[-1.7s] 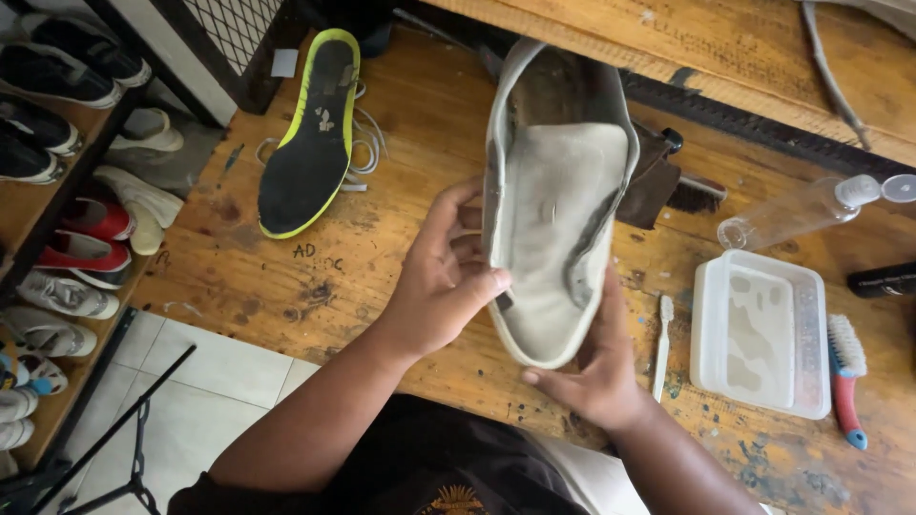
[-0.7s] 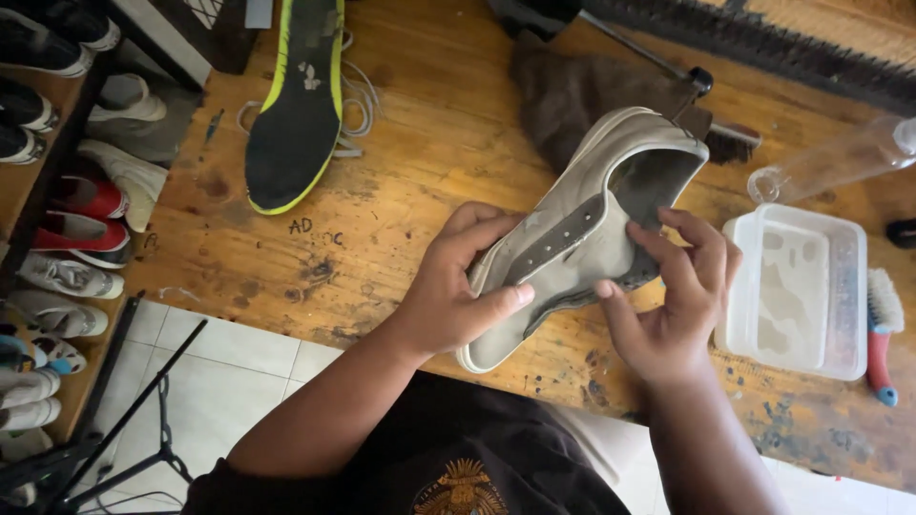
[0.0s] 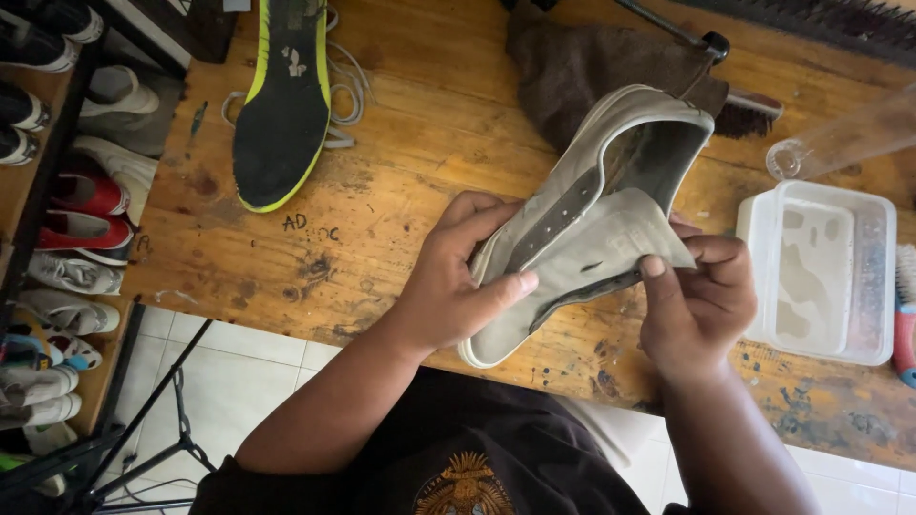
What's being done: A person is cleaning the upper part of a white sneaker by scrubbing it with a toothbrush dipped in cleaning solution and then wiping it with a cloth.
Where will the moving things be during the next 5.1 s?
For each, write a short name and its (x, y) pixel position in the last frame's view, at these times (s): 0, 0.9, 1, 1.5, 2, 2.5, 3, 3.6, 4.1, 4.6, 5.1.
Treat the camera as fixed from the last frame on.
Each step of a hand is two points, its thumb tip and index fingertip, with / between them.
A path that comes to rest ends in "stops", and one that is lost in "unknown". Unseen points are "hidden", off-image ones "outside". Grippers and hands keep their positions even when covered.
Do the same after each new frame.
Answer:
white and grey sneaker: (587, 232) (571, 239) (570, 240) (554, 236) (525, 250) (491, 193) (483, 206) (482, 208) (488, 208) stops
white toothbrush: (695, 296) (695, 296) (695, 296) (695, 296) (695, 296) (695, 296) (694, 305) (859, 326) (822, 309) (817, 306) (729, 301)
left hand: (531, 276)/(539, 212) (542, 257)/(621, 158) (551, 259)/(606, 174) (550, 221)/(523, 211) (521, 215)/(501, 206) (492, 192)/(462, 186) (471, 241)/(444, 228) (501, 226)/(431, 229) (501, 223)/(436, 227) (502, 243)/(467, 245) (512, 230)/(509, 235)
right hand: (653, 261)/(683, 260) (653, 239)/(674, 237) (650, 241)/(669, 238) (622, 238)/(650, 221) (703, 260)/(705, 251) (687, 311)/(717, 313) (704, 328)/(702, 322) (861, 354)/(879, 328) (846, 336)/(831, 315) (842, 324)/(830, 304) (868, 338)/(864, 332)

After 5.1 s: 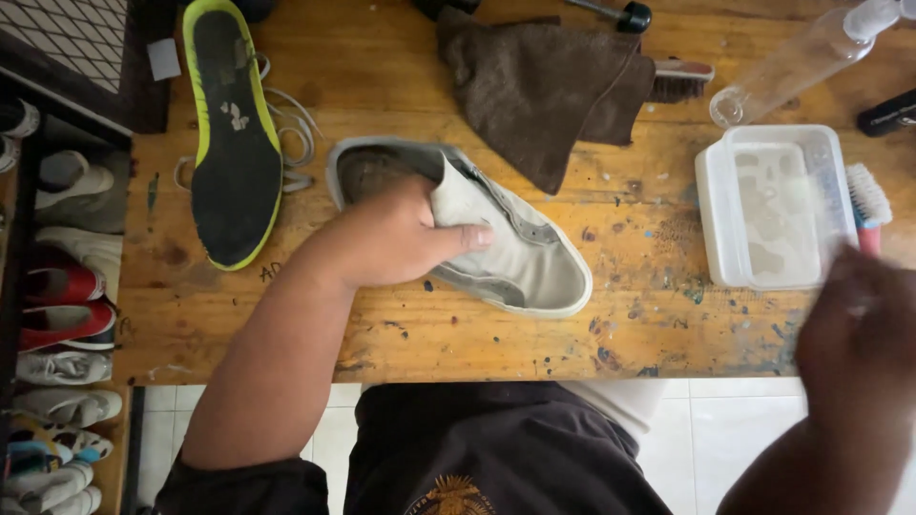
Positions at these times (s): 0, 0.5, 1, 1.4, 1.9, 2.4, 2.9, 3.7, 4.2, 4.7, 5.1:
white and grey sneaker: (461, 226) (501, 216) (509, 208) (509, 211) (505, 222) (505, 220) (510, 200) (444, 147) (449, 157) (449, 156) (462, 159)
white toothbrush: (712, 256) (611, 274) (600, 236) (600, 226) (598, 248) (639, 181) (613, 200) (518, 237) (529, 284) (493, 253) (480, 294)
left hand: (489, 236)/(487, 241) (530, 223)/(537, 216) (549, 191)/(529, 224) (532, 208)/(518, 245) (526, 209)/(517, 237) (511, 214)/(517, 210) (513, 194)/(511, 184) (444, 172)/(450, 152) (458, 180)/(465, 228) (452, 178)/(489, 228) (457, 179)/(469, 220)
right hand: (846, 263)/(841, 258) (628, 301)/(617, 265) (615, 265)/(597, 219) (617, 248)/(598, 210) (606, 258)/(586, 238) (650, 183)/(642, 176) (653, 162)/(670, 207) (536, 270)/(531, 251) (545, 322)/(520, 282) (477, 301)/(483, 274) (480, 321)/(476, 298)

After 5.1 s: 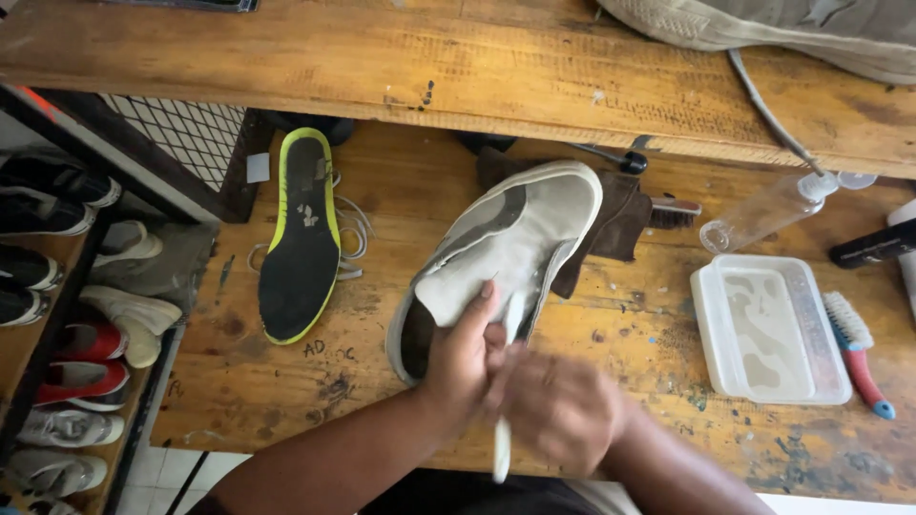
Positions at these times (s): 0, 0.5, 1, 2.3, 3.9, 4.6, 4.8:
white and grey sneaker: (494, 267) (497, 268) (503, 268) (499, 266) (519, 275) (517, 278) (517, 270)
white toothbrush: (507, 386) (503, 387) (506, 400) (515, 372) (549, 343) (551, 328) (551, 324)
left hand: (489, 283)/(497, 318) (476, 289)/(499, 294) (478, 294)/(521, 343) (467, 288)/(503, 339) (496, 300)/(531, 301) (492, 303)/(523, 274) (489, 298)/(514, 260)
right hand: (506, 411)/(503, 389) (512, 400)/(503, 380) (514, 417)/(509, 392) (523, 419)/(507, 394) (530, 374)/(540, 362) (533, 376)/(529, 348) (555, 374)/(538, 353)

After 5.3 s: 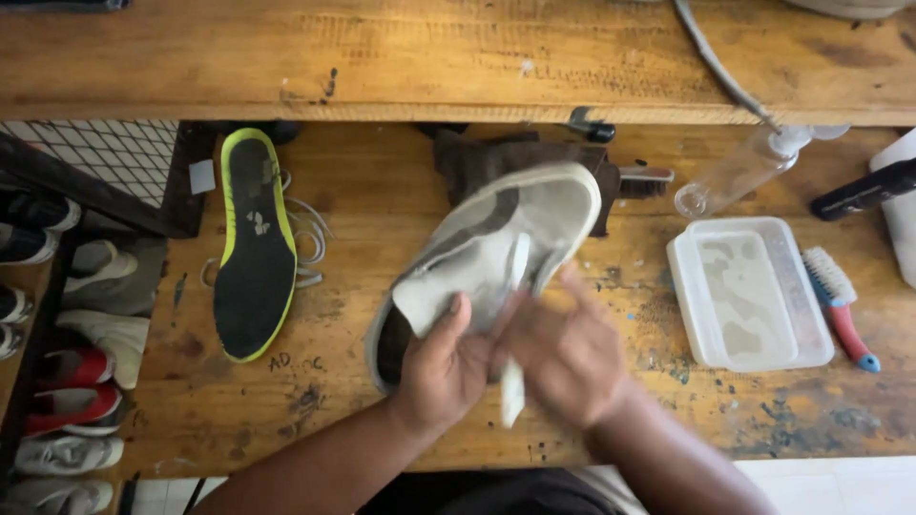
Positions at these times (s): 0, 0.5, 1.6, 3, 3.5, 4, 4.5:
white and grey sneaker: (482, 269) (481, 275) (462, 258) (465, 256) (465, 261) (474, 269) (472, 264)
white toothbrush: (515, 329) (495, 371) (514, 316) (505, 332) (498, 339) (498, 386) (502, 414)
left hand: (459, 298)/(490, 272) (454, 301)/(496, 283) (427, 286)/(468, 246) (449, 296)/(476, 286) (444, 295)/(488, 298) (448, 297)/(479, 267) (440, 289)/(490, 300)
right hand: (501, 365)/(500, 346) (518, 364)/(500, 336) (517, 354)/(524, 350) (483, 275)/(424, 289) (482, 383)/(481, 358) (559, 277)/(508, 298) (501, 419)/(489, 382)

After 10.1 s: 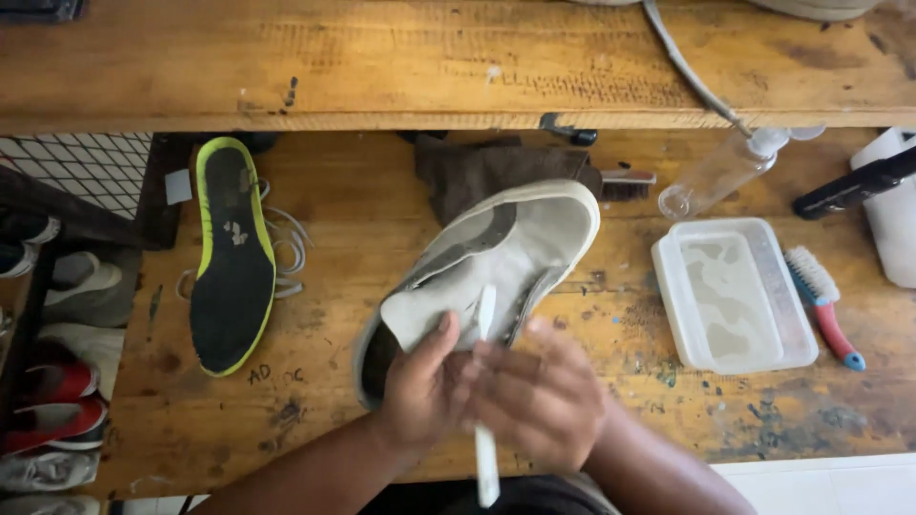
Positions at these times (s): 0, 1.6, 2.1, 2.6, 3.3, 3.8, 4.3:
white and grey sneaker: (478, 286) (473, 278) (470, 280) (468, 274) (463, 271) (457, 270) (453, 268)
white toothbrush: (484, 393) (515, 321) (510, 326) (501, 347) (486, 384) (470, 390) (463, 393)
left hand: (449, 318)/(492, 354) (445, 304)/(477, 265) (443, 304)/(483, 273) (442, 302)/(481, 276) (430, 295)/(476, 288) (421, 300)/(481, 312) (425, 302)/(475, 328)
right hand: (475, 419)/(465, 399) (522, 327)/(502, 327) (594, 286)/(509, 313) (476, 273)/(417, 303) (475, 359)/(478, 345) (461, 398)/(449, 376) (461, 404)/(445, 374)

